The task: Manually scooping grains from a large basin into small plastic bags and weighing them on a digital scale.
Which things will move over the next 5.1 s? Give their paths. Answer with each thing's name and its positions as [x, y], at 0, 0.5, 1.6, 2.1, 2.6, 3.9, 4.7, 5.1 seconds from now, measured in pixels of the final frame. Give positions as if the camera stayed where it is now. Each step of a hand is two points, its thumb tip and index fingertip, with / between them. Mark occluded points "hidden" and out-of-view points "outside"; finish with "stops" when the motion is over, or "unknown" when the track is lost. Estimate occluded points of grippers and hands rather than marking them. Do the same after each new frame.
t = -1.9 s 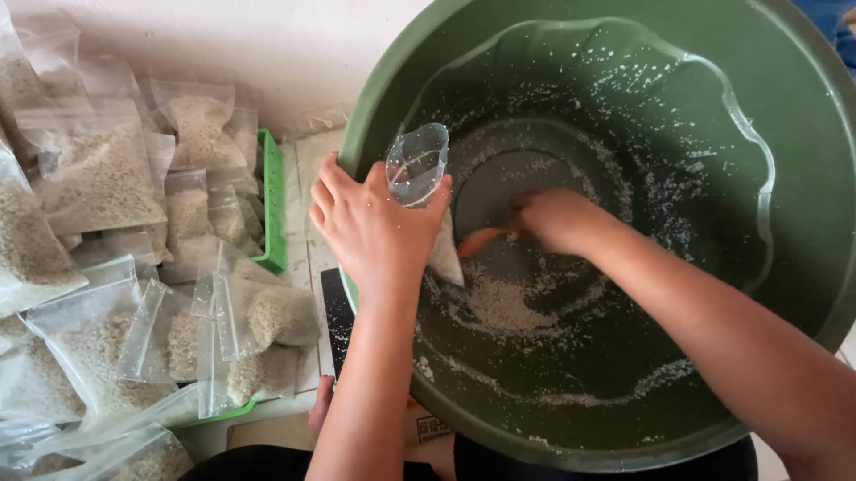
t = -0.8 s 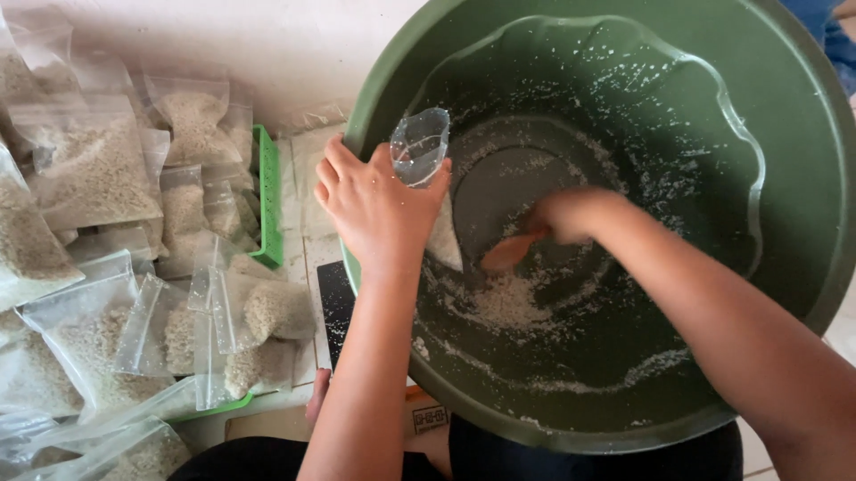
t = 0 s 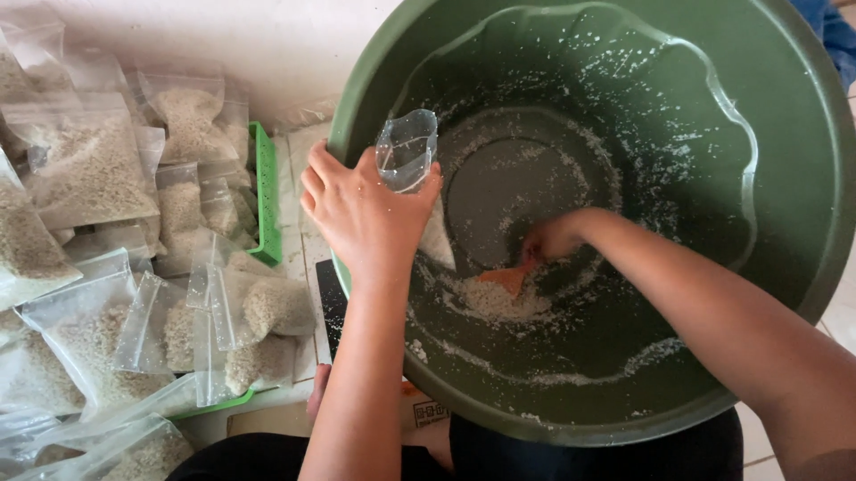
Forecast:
orange plastic spoon: [506, 278] [485, 275] [574, 100] [550, 89] [520, 118] [476, 277] [525, 269] [547, 252]
small clear zip bag of grains: [419, 184] [418, 178] [478, 154] [476, 173] [470, 179] [462, 200] [455, 210] [456, 213]
left hand: [431, 174]/[378, 160] [427, 169]/[380, 159] [499, 159]/[462, 115] [503, 175]/[466, 139] [497, 180]/[450, 145] [486, 199]/[444, 167] [477, 216]/[437, 182] [479, 217]/[439, 184]
right hand: [531, 266]/[527, 261] [515, 252]/[514, 259] [647, 105]/[632, 113] [639, 90]/[630, 93] [595, 112]/[601, 123] [513, 254]/[511, 254] [545, 235]/[548, 239] [572, 235]/[574, 234]

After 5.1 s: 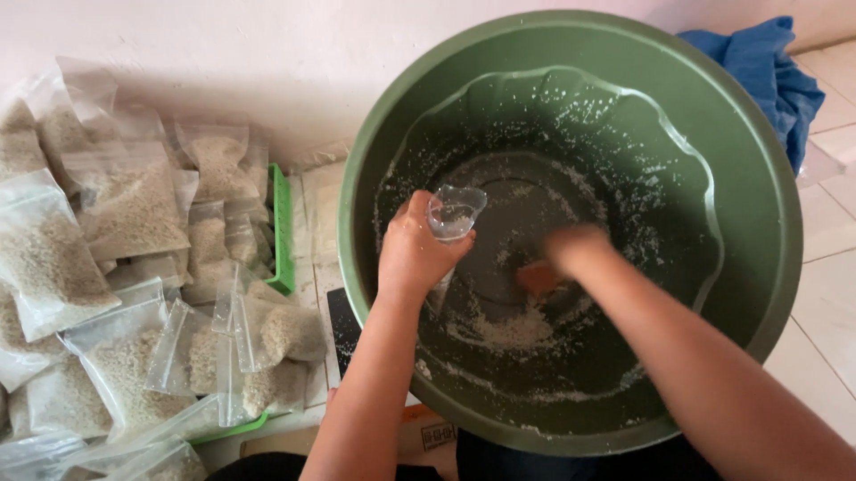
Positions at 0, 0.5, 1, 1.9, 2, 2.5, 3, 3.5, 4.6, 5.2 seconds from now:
orange plastic spoon: [538, 277] [522, 313] [484, 307] [501, 179] [499, 158] [476, 167] [513, 115] [484, 259] [556, 282] [504, 318]
left hand: [472, 239]/[437, 211] [477, 238]/[442, 211] [486, 234]/[452, 211] [463, 238]/[424, 210] [463, 240]/[424, 213] [476, 226]/[427, 200] [469, 227]/[436, 195] [480, 222]/[441, 195] [478, 245]/[439, 214] [486, 236]/[449, 208]
right hand: [559, 260]/[562, 259] [542, 301]/[551, 296] [508, 291]/[506, 298] [554, 169]/[546, 173] [562, 148]/[550, 156] [535, 153]/[538, 165] [586, 118]/[577, 118] [514, 240]/[512, 249] [522, 269]/[524, 265] [521, 292]/[533, 294]

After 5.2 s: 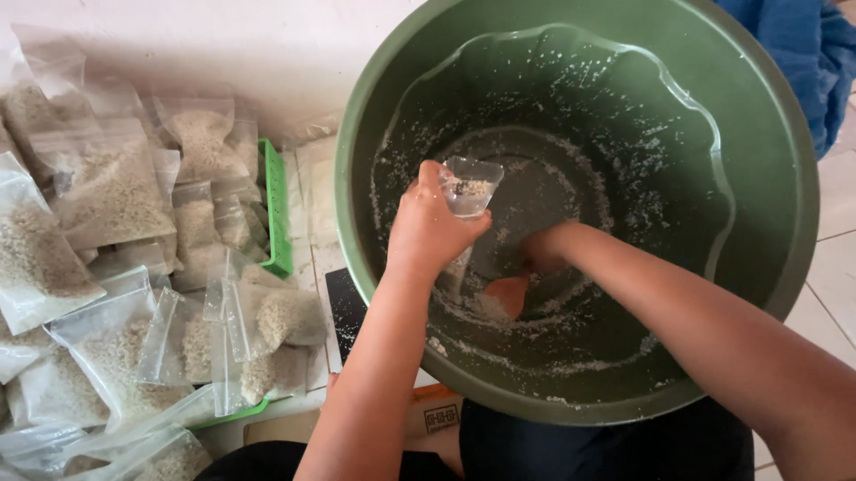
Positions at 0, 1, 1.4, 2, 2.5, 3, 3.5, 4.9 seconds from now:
orange plastic spoon: [507, 295] [471, 279] [493, 210] [489, 118] [489, 77] [483, 219] [514, 295] [482, 280]
small clear zip bag of grains: [465, 211] [441, 187] [444, 192] [446, 195] [444, 182] [454, 176] [440, 187] [440, 182]
left hand: [488, 217]/[446, 185] [463, 191]/[416, 162] [465, 197]/[418, 167] [462, 197]/[418, 160] [460, 186]/[415, 150] [476, 179]/[424, 141] [461, 193]/[413, 157] [461, 188]/[413, 153]
right hand: [525, 269]/[538, 270] [503, 256]/[498, 262] [549, 187]/[538, 194] [569, 99]/[561, 103] [577, 76]/[574, 78] [527, 218]/[523, 216] [522, 252]/[524, 256] [511, 242]/[507, 250]

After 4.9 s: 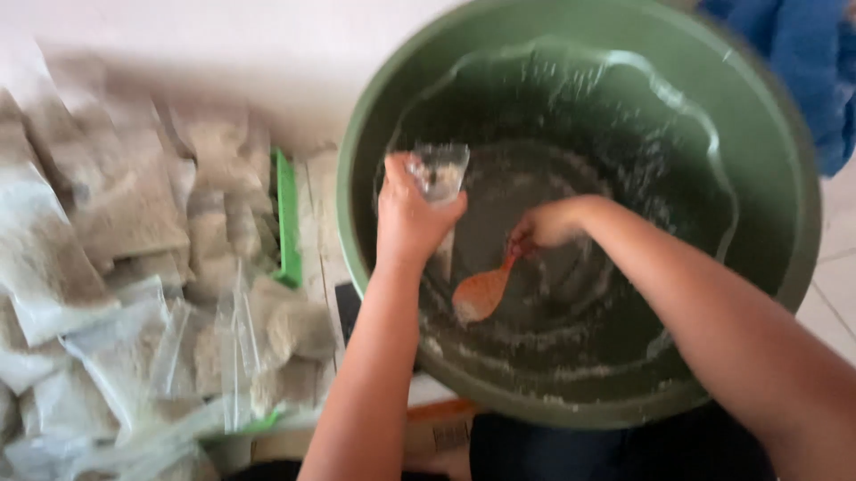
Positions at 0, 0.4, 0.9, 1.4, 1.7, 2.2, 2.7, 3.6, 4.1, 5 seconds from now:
orange plastic spoon: [486, 289] [507, 134] [482, 102] [501, 66] [503, 77] [544, 69] [518, 231] [510, 301] stops
small clear zip bag of grains: [443, 192] [445, 188] [451, 175] [448, 158] [453, 154] [434, 142] [445, 169] [303, 213] [311, 324] [356, 329]
left hand: [463, 198]/[416, 165] [467, 193]/[422, 153] [478, 172]/[424, 136] [471, 159]/[420, 126] [482, 155]/[427, 119] [472, 130]/[396, 94] [480, 148]/[395, 129] [333, 180]/[212, 175] [342, 305]/[266, 302] [347, 358]/[341, 311]
right hand: [514, 251]/[511, 259] [574, 121]/[561, 123] [546, 97]/[550, 101] [574, 65]/[577, 64] [581, 87]/[578, 86] [626, 111]/[605, 101] [571, 224]/[552, 215] [548, 280]/[537, 280] [374, 303]/[355, 276] [392, 326]/[377, 316]

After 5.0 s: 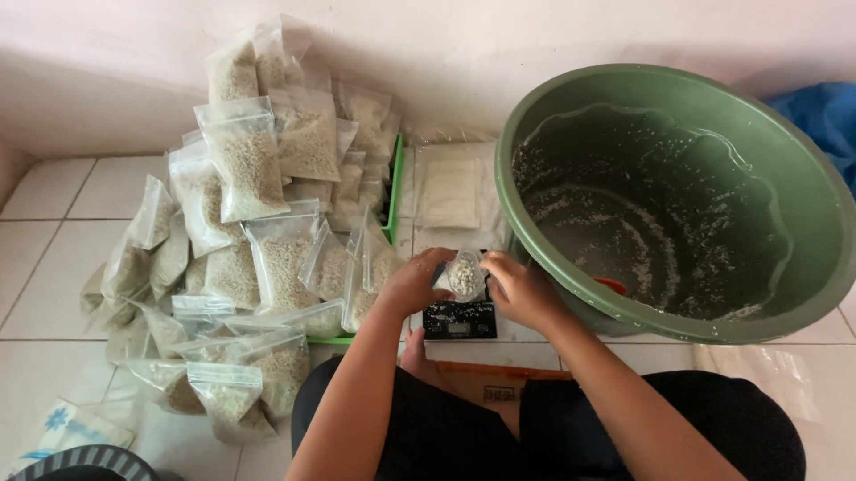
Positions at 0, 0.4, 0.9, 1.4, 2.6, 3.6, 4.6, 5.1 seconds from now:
small clear zip bag of grains: [463, 275] [466, 275] [469, 283] [471, 286] [457, 288] [170, 327] [151, 424] [123, 433]
left hand: [447, 298]/[453, 258] [450, 276]/[453, 260] [452, 273]/[448, 274] [463, 276]/[460, 276] [442, 275]/[424, 252] [279, 308]/[143, 305] [199, 440]/[135, 421] [145, 443]/[142, 449]
right hand: [494, 281]/[484, 269] [490, 284]/[496, 282] [493, 278]/[500, 279] [485, 281]/[491, 282] [482, 274]/[479, 274] [217, 289]/[217, 285] [162, 403]/[163, 408] [149, 414]/[151, 395]

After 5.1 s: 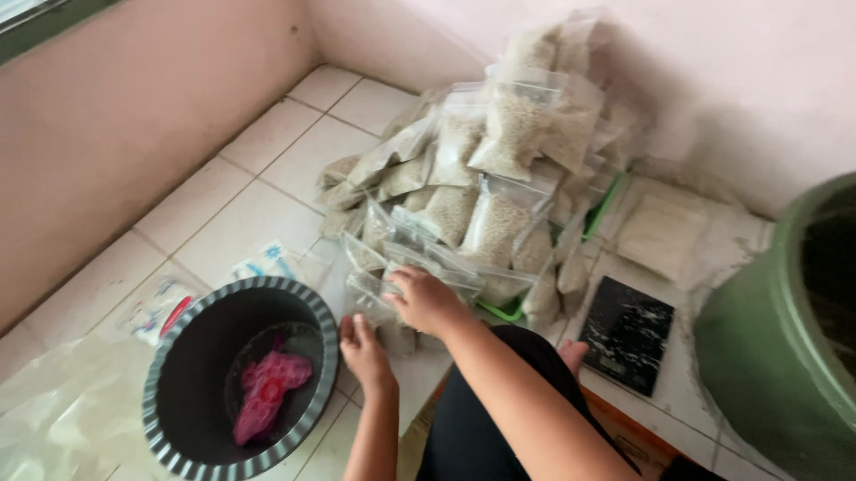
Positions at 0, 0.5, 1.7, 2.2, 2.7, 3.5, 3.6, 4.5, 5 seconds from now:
large green plastic basin: [792, 327] [792, 327] outside outside [428, 145] [105, 40] [83, 33] [74, 157] [84, 171]
small clear zip bag of grains: [379, 302] [416, 342] hidden hidden hidden hidden hidden hidden hidden
left hand: [356, 315]/[346, 318] [654, 317]/[638, 285] outside/[763, 310] [546, 465]/[506, 401] unknown
right hand: [389, 297]/[389, 283] [775, 315]/[767, 288] unknown

